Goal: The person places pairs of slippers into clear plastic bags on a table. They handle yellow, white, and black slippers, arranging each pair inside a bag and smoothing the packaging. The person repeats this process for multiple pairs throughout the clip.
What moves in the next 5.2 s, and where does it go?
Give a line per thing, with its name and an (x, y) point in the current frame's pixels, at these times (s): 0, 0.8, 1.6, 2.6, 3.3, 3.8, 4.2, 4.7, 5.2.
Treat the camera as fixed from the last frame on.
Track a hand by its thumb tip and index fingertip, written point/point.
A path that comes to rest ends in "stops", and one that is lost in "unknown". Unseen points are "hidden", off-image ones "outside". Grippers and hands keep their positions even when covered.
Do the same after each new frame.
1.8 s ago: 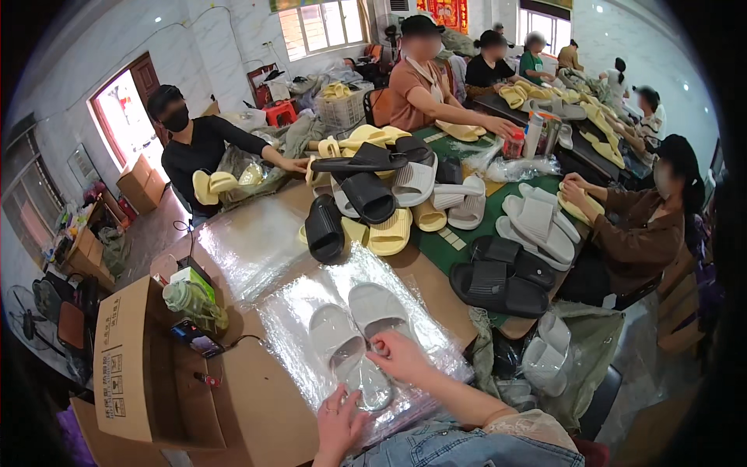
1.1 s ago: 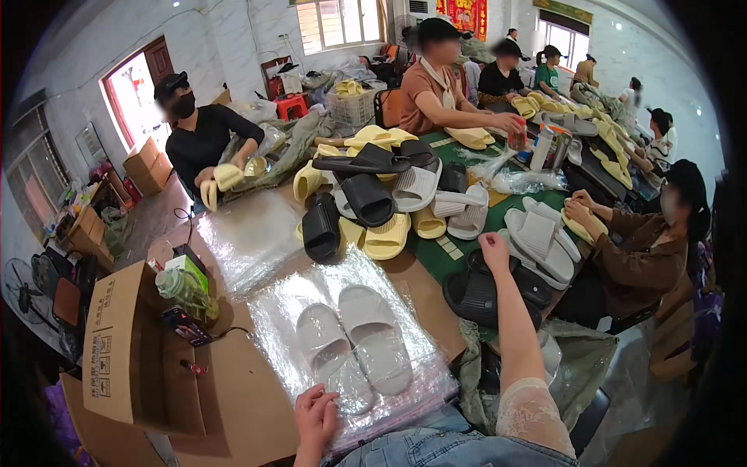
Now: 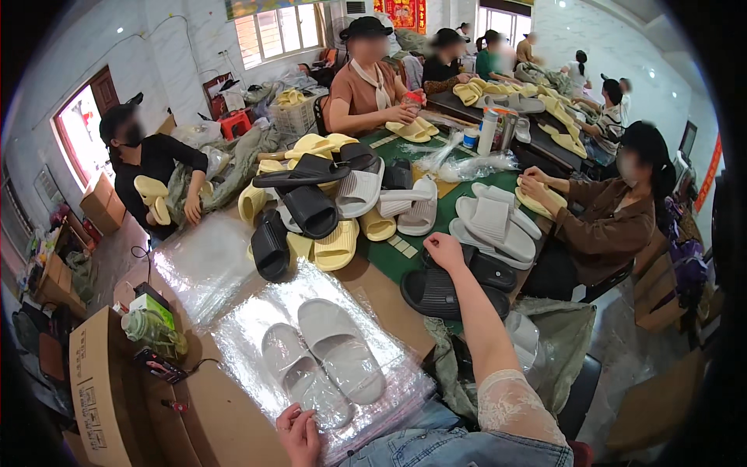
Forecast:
handful of brown nuts: hidden hidden hidden (393, 165) (394, 167) (341, 245) (256, 361) (249, 385) (244, 402)
left hand: (310, 421)/(312, 414) (311, 422)/(312, 415) (311, 424)/(313, 417) (311, 425)/(314, 417) (312, 425)/(315, 417) (281, 403)/(279, 393) (245, 370)/(260, 353) (246, 386)/(254, 368) (230, 389)/(239, 393)
right hand: (424, 241)/(429, 241) (429, 167)/(413, 165) (416, 171)/(403, 159) (410, 167)/(399, 151) (412, 167)/(401, 152) (344, 228)/(344, 228) (251, 330)/(258, 350) (244, 406)/(245, 405) (258, 401)/(255, 402)

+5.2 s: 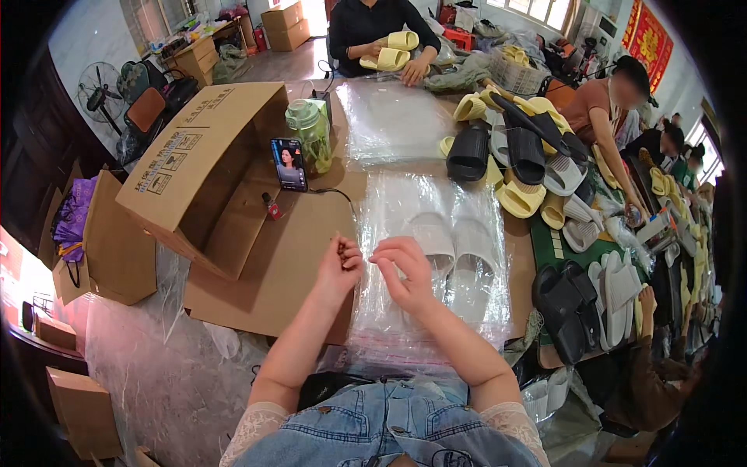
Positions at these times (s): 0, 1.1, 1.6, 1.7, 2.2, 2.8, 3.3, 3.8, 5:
handful of brown nuts: (343, 251) hidden hidden hidden (298, 211) stops
left hand: (334, 231)/(340, 241) (314, 200)/(306, 198) (308, 200)/(305, 197) (309, 199)/(306, 195) (412, 263)/(416, 236) (415, 276)/(410, 239) (419, 278)/(413, 243) (354, 235)/(331, 212) (367, 246)/(338, 213)
right hand: (380, 260)/(376, 259) (474, 301)/(470, 301) (441, 267)/(459, 268) (437, 263)/(457, 266) (447, 258)/(454, 263) (455, 267)/(465, 272) stops

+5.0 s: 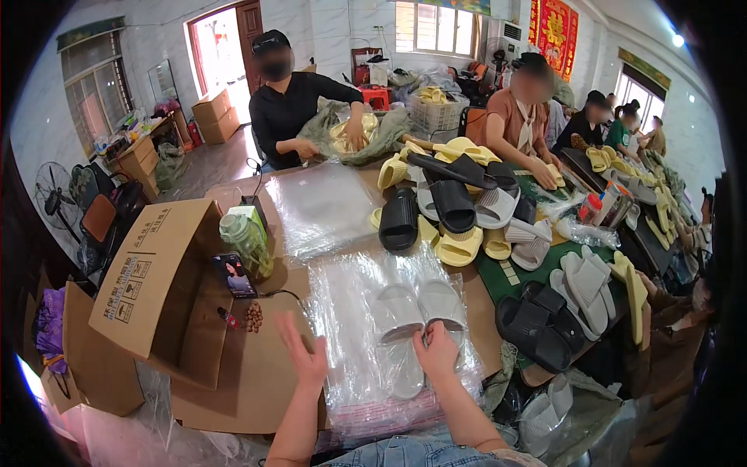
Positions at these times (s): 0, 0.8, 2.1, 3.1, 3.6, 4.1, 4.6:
pair of light grey slippers in a clear bag: (418, 329) (466, 387) hidden hidden hidden hidden hidden
pair of yellow slippers: hidden (564, 312) (564, 312) (511, 321) (417, 341) (411, 333) (436, 353)
left hand: (323, 337)/(288, 313) (376, 371)/(373, 341) (365, 369)/(368, 343) (373, 369)/(370, 346) (378, 367)/(374, 339) stops
right hand: (417, 334)/(429, 333) (473, 392)/(482, 386) (470, 401)/(471, 398) (521, 312)/(526, 294) (410, 348)/(422, 333) (411, 325)/(424, 323) (440, 342)/(449, 348)

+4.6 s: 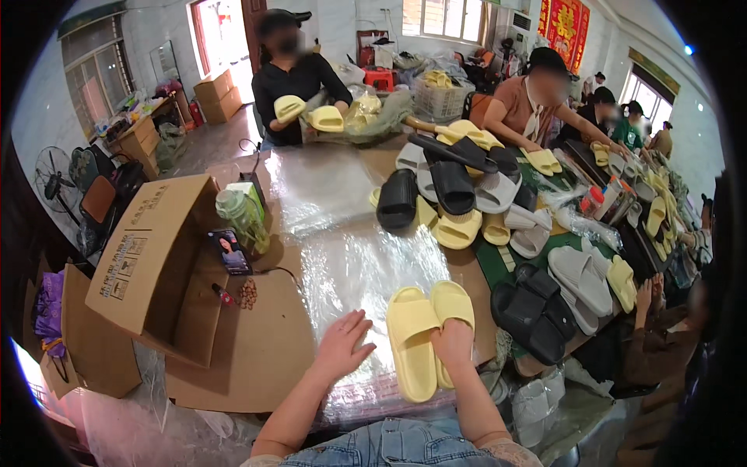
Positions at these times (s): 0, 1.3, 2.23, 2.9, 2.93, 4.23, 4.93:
pair of yellow slippers: (430, 336) (461, 367) (416, 362) (395, 300) stops
left hand: (373, 347)/(368, 323) (386, 344)/(390, 334) (424, 375)/(437, 355) (380, 381)/(393, 359) (377, 383)/(389, 359) (336, 348)/(339, 360) (329, 349)/(334, 362)
right hand: (434, 326)/(443, 332) (460, 369)/(467, 351) (418, 361)/(427, 361) (390, 305)/(403, 287) (393, 313)/(406, 291) (466, 326)/(465, 333) (398, 379)/(391, 364)

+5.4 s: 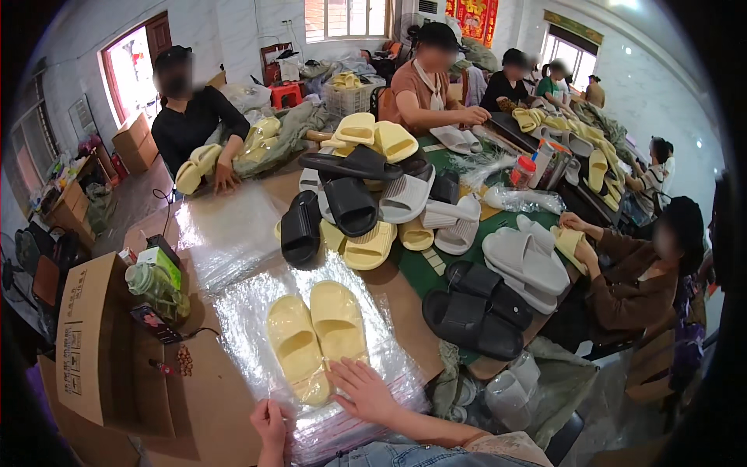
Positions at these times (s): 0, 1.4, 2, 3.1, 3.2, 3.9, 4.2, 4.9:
left hand: (271, 400)/(280, 411) (277, 397)/(287, 407) (336, 399)/(326, 372) (332, 395)/(309, 370) (335, 395)/(309, 369) (335, 395)/(311, 370) (302, 400)/(288, 383) (188, 367)/(184, 369)
right hand: (333, 396)/(329, 372) (336, 392)/(331, 369) (334, 394)/(329, 370) (319, 397)/(323, 360) (337, 389)/(344, 353) stops

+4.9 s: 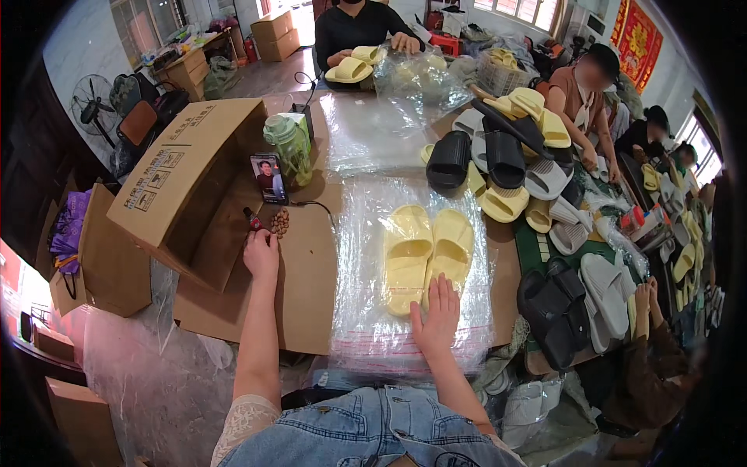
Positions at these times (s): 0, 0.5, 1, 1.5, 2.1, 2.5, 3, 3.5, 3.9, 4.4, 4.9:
pair of yellow slippers: (428, 257) (428, 257) (428, 257) (428, 257) (428, 257) (428, 257) (428, 257) (424, 253) (423, 253) (441, 286) (451, 303)
clear plastic bag: (414, 257) (414, 257) (414, 257) (414, 257) (414, 257) (414, 257) (414, 257) (415, 256) (416, 255) (436, 285) (451, 305)
left hand: (272, 234)/(267, 235) (322, 262)/(324, 254) outside (446, 346)/(448, 337) (407, 308)/(406, 280) (407, 307)/(407, 279) (404, 308)/(404, 281) (401, 311)/(400, 283) (394, 305)/(395, 276) (390, 298)/(380, 267) (383, 295)/(380, 271)
right hand: (414, 305)/(436, 282) (415, 305)/(436, 281) (414, 304)/(436, 281) (414, 305)/(433, 280) (434, 311)/(453, 288) (413, 300)/(429, 276) (425, 293)/(447, 273) (413, 257)/(437, 258) (420, 248)/(430, 251) (439, 288)/(455, 291) (450, 302)/(458, 303)

